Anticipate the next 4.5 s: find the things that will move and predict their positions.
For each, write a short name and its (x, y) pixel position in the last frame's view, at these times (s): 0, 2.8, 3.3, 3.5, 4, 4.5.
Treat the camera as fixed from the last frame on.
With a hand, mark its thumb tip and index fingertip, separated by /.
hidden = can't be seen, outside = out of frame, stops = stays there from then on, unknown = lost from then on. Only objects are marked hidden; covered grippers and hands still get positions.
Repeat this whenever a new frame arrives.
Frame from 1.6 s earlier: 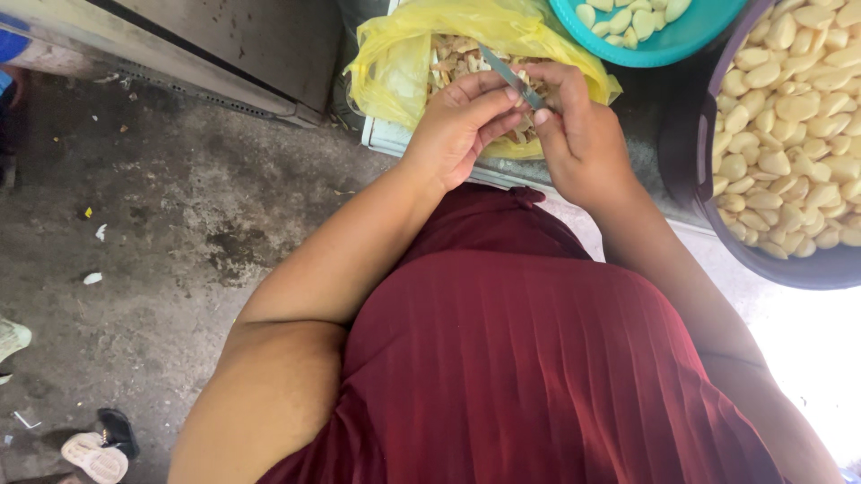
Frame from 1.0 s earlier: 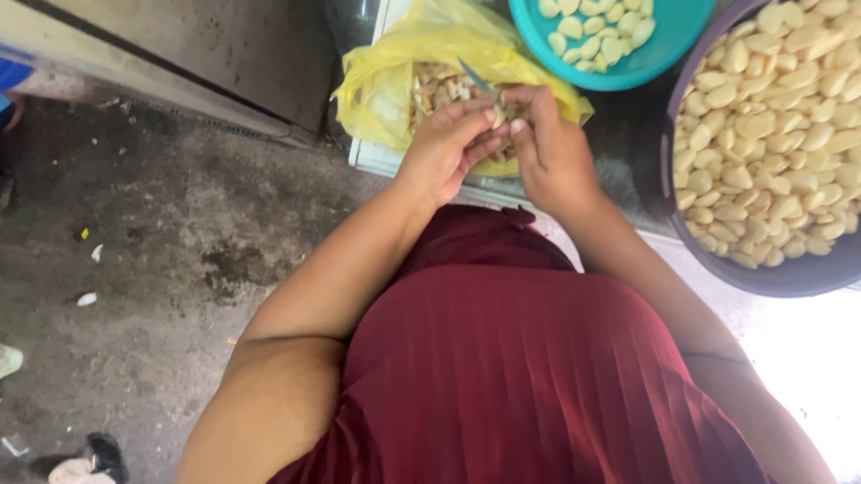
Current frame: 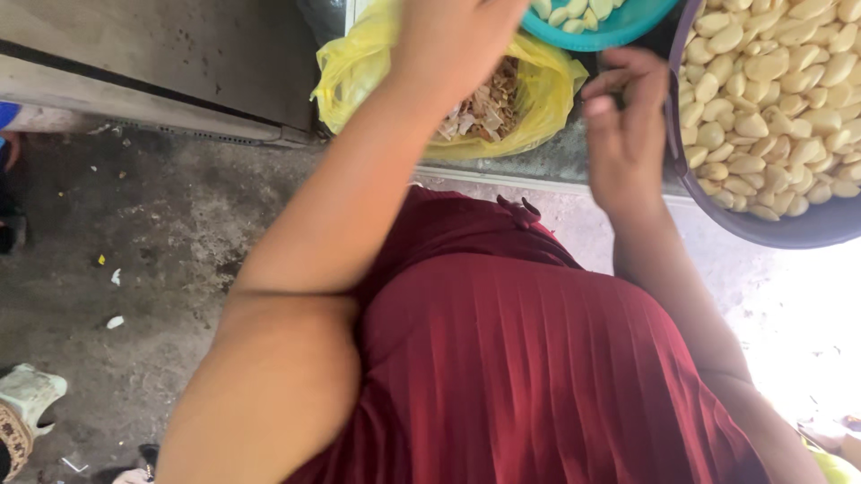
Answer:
small knife with orange handle: hidden (730, 44) (696, 65) (685, 71) (669, 92) (645, 92)
right hand: (585, 92)/(614, 58) (696, 83)/outside (670, 99)/(721, 7) (659, 101)/(698, 12) (648, 111)/(688, 42) (642, 128)/(666, 80)

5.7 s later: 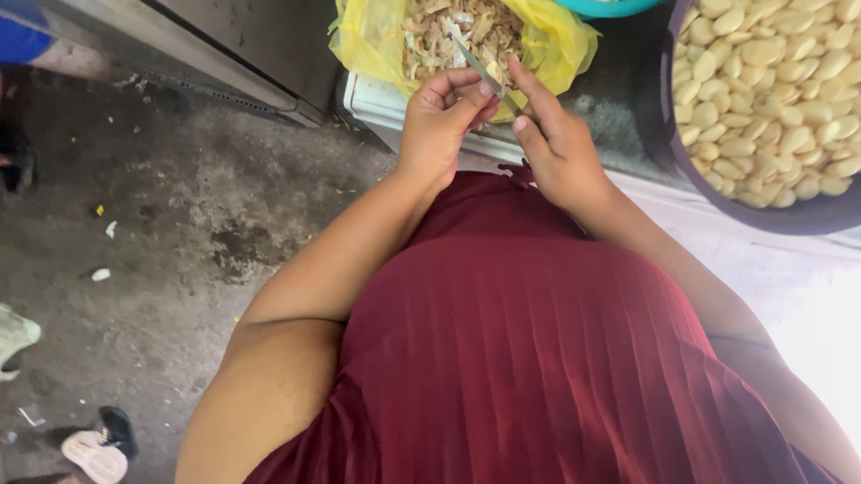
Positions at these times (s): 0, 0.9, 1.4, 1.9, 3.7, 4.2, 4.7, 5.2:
small knife with orange handle: (509, 102) (485, 101) (487, 97) (487, 89) (733, 123) (758, 89) (700, 50) (643, 51)
garlic clove: hidden hidden hidden hidden hidden (665, 56) (664, 3) (595, 29)
left hand: (484, 89)/(482, 76) (465, 90)/(466, 79) (468, 91)/(470, 82) (463, 86)/(472, 82) (634, 53)/(648, 43) (662, 47)/(671, 36) (643, 21)/outside (588, 45)/(585, 24)
right hand: (519, 125)/(519, 60) (494, 121)/(489, 69) (497, 114)/(493, 75) (495, 100)/(490, 68) (713, 146)/(796, 83) (737, 115)/(797, 35) (718, 83)/(719, 11) (656, 65)/(637, 18)

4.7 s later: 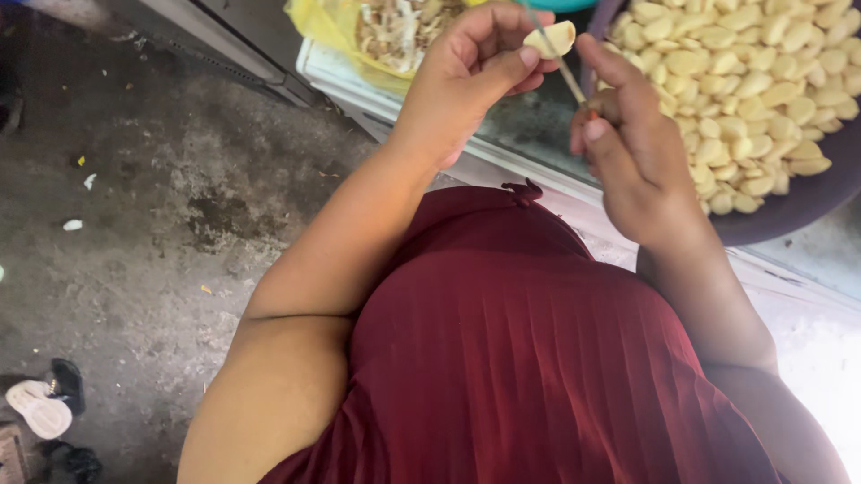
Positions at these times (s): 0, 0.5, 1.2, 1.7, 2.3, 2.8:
small knife with orange handle: (576, 91) (555, 82) (495, 85) (477, 80) stops
garlic clove: (552, 39) (511, 53) (479, 63) (473, 65) stops
left hand: (531, 53)/(544, 22) (502, 68)/(503, 47) (474, 76)/(473, 57) (468, 82)/(463, 61) stops
right hand: (591, 126)/(593, 55) (564, 98)/(552, 48) (500, 103)/(499, 49) (482, 105)/(487, 48) (481, 100)/(483, 50) (483, 98)/(483, 54)

